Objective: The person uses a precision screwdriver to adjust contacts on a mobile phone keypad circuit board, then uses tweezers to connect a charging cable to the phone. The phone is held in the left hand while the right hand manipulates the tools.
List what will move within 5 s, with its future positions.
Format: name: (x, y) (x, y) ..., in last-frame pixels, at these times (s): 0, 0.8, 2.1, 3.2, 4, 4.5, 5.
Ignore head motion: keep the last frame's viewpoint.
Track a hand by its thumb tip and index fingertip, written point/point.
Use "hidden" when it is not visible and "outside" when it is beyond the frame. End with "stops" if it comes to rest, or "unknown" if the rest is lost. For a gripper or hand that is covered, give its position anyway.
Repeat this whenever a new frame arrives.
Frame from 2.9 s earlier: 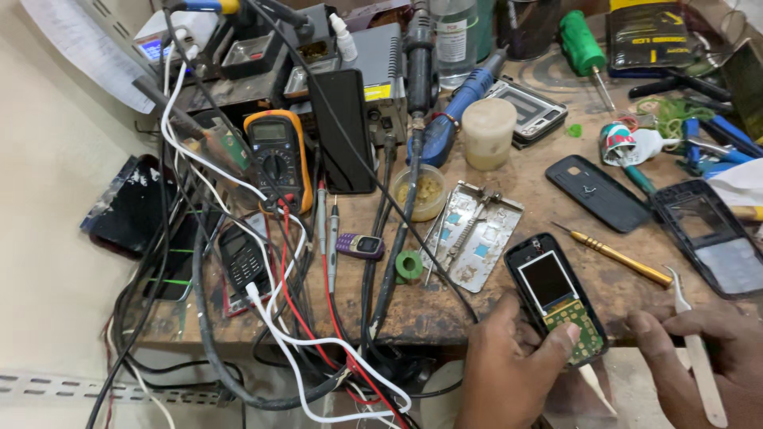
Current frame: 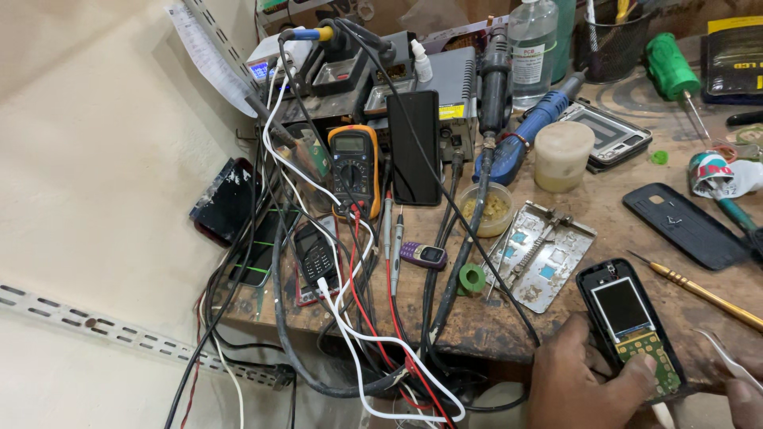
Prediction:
opened keypad phone with exposed circuit board: (629, 330) (627, 330) (629, 330) (626, 314) stops
curved metal tweezers: hidden (736, 370) (741, 373) (748, 386) (737, 380) (737, 375) (745, 373)
left hand: (646, 361)/(627, 331) (642, 360)/(623, 328) (644, 361)/(629, 333) (421, 181)/(373, 163) (441, 142)/(382, 118) (414, 200)/(405, 176) (437, 174)/(414, 143)

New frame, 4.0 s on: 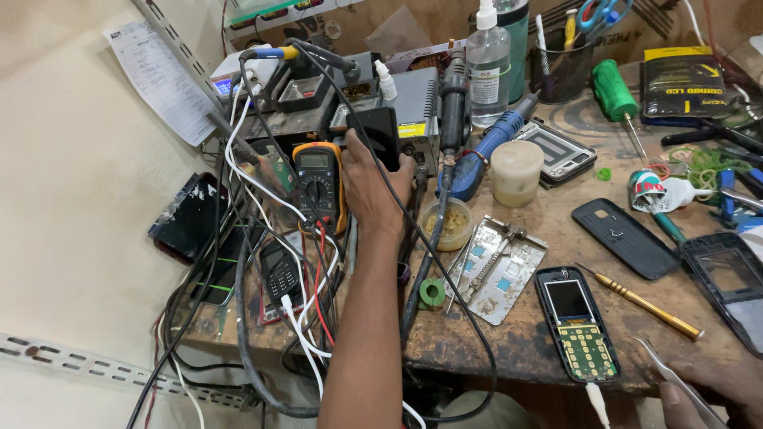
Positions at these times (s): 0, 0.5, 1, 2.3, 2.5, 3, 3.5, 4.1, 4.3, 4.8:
left hand: (404, 156)/(346, 131) (377, 212)/(369, 188) (400, 187)/(377, 156) (374, 200)/(366, 192) (374, 201)/(366, 185) (387, 203)/(377, 175) (396, 206)/(393, 189) (395, 207)/(374, 168) (385, 199)/(362, 177) (382, 200)/(371, 187)
right hand: (669, 383)/(686, 364) (667, 377)/(680, 358) (674, 375)/(689, 356) (657, 377)/(667, 368) (662, 378)/(672, 371) (667, 380)/(673, 371) (667, 375)/(675, 372) (670, 384)/(675, 376) (674, 385)/(681, 378) (671, 380)/(682, 374)

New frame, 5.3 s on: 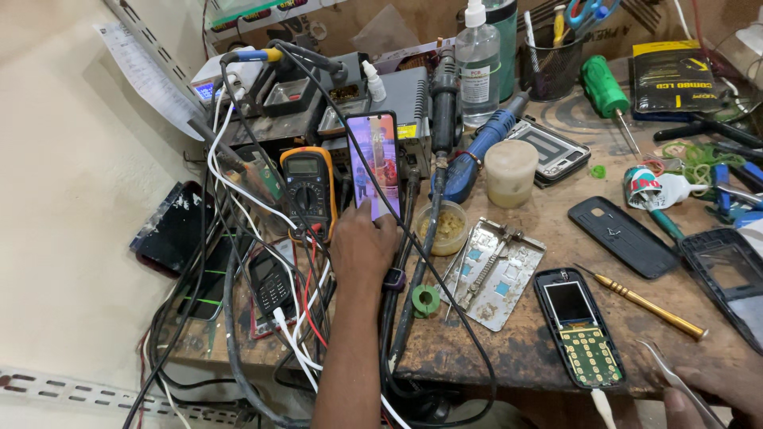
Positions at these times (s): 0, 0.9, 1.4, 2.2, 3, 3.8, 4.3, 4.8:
curved metal tweezers: (680, 384) (681, 382) (682, 384) (679, 382) (690, 395) (699, 411) (692, 408) (693, 405)
left hand: (380, 214)/(367, 195) (372, 209)/(363, 193) (381, 209)/(376, 188) (367, 208)/(356, 188) (554, 376)/(561, 334) (596, 396)/(588, 356) (584, 392)/(582, 355) (590, 395)/(583, 356)
right hand: (675, 380)/(687, 379) (674, 382)/(688, 377) (673, 383)/(683, 375) (673, 382)/(682, 378) (660, 391)/(670, 358) (656, 401)/(659, 368) (667, 415)/(650, 368) (656, 400)/(653, 364)

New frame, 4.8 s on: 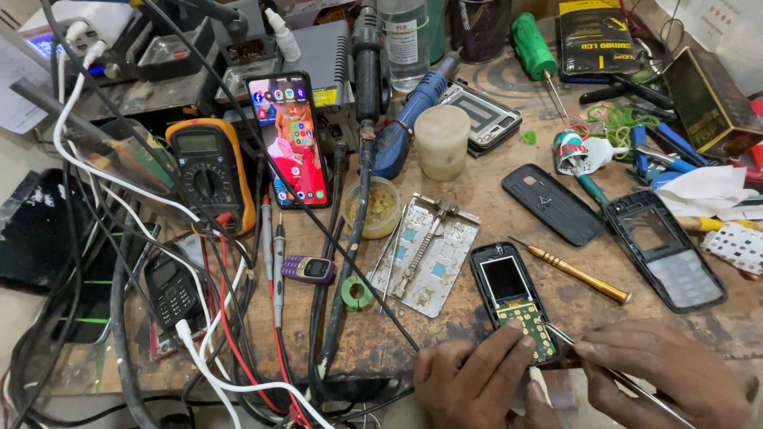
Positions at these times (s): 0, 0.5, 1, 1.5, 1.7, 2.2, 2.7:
curved metal tweezers: (620, 378) (617, 375) (600, 355) (592, 359) (594, 355) (595, 361) (616, 377)
left hand: (530, 382)/(523, 343) (539, 386)/(528, 344) (541, 380)/(532, 352) (542, 375)/(525, 349) (545, 375)/(525, 351) (534, 376)/(526, 349) (535, 392)/(524, 344)
right hand: (588, 375)/(585, 342) (589, 379)/(589, 346) (592, 367)/(577, 340) (585, 373)/(571, 343) (583, 374)/(568, 344) (586, 376)/(573, 346) (576, 371)/(581, 342)

